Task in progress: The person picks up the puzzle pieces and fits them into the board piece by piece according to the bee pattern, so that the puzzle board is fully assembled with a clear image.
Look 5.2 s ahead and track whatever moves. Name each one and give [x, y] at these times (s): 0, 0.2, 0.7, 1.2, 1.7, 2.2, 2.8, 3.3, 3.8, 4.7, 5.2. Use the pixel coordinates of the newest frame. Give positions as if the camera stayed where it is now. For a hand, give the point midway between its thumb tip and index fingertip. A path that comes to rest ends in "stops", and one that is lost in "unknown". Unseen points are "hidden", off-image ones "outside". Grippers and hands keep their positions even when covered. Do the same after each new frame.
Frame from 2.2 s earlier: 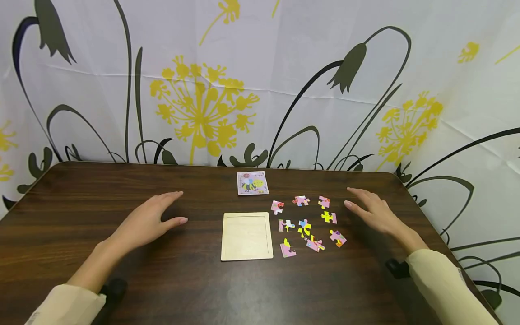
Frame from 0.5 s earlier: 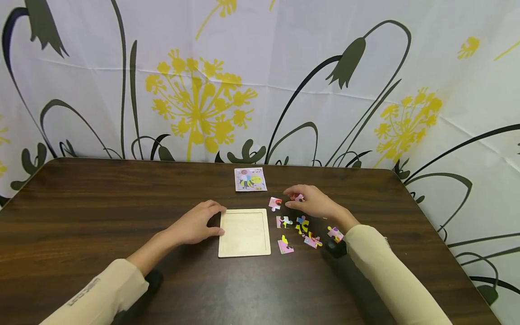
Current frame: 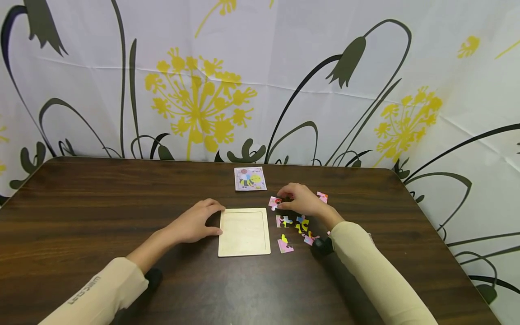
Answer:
pink corner puzzle piece with red patch: [275, 202] [275, 203] [275, 202] [275, 203] [275, 203] [275, 202] [276, 202] [275, 202] [265, 200] [239, 211] [232, 218]
right hand: [268, 202] [267, 203] [266, 203] [267, 203] [267, 203] [267, 203] [268, 203] [266, 202] [257, 200] [232, 210] [224, 217]

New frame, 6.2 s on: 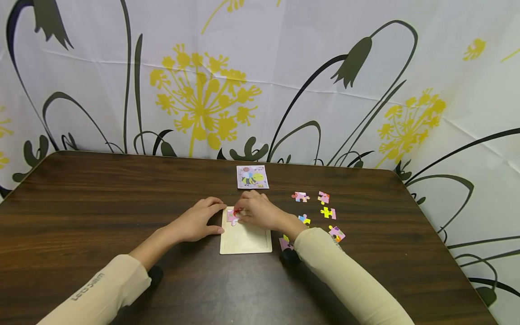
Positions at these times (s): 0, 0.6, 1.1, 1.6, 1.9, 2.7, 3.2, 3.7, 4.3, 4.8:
right hand: [227, 217] [226, 217] [226, 217] [226, 218] [227, 215] [255, 200] [283, 193] [289, 195] stops

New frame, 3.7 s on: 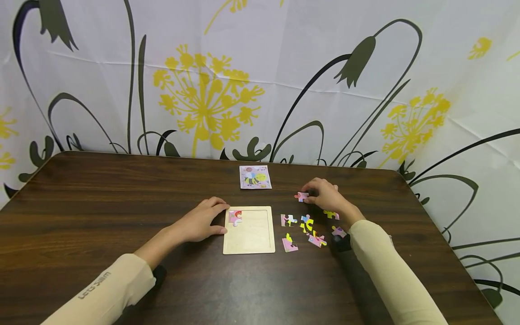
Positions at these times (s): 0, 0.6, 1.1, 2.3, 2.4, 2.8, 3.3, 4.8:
pink edge puzzle piece with red tab: [303, 197] [303, 196] [303, 197] [303, 198] [302, 198] [302, 197] [302, 197] [254, 213]
right hand: [292, 195] [295, 197] [295, 198] [295, 199] [295, 199] [295, 200] [295, 200] [247, 214]

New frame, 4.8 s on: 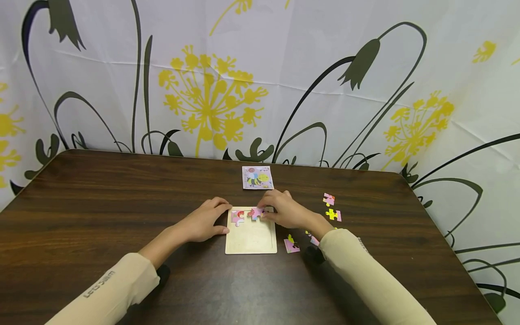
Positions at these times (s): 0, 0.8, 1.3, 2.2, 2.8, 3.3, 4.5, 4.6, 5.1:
right hand: [249, 214] [243, 216] [242, 216] [243, 217] [242, 215] [248, 211] [291, 199] [297, 198] [317, 197]

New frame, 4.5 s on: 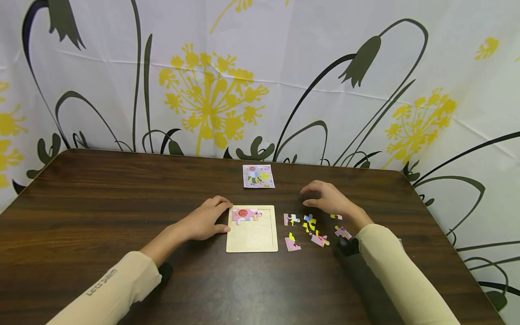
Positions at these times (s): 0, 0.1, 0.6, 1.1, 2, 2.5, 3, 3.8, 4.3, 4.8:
pink corner puzzle piece with yellow tab: [330, 198] [330, 198] [330, 198] [330, 198] [331, 199] [332, 198] [331, 198] [328, 196] [307, 194] [285, 203]
right hand: [292, 198] [297, 196] [318, 195] [321, 197] [322, 199] [323, 199] [323, 198] [318, 197] [299, 195] [277, 203]

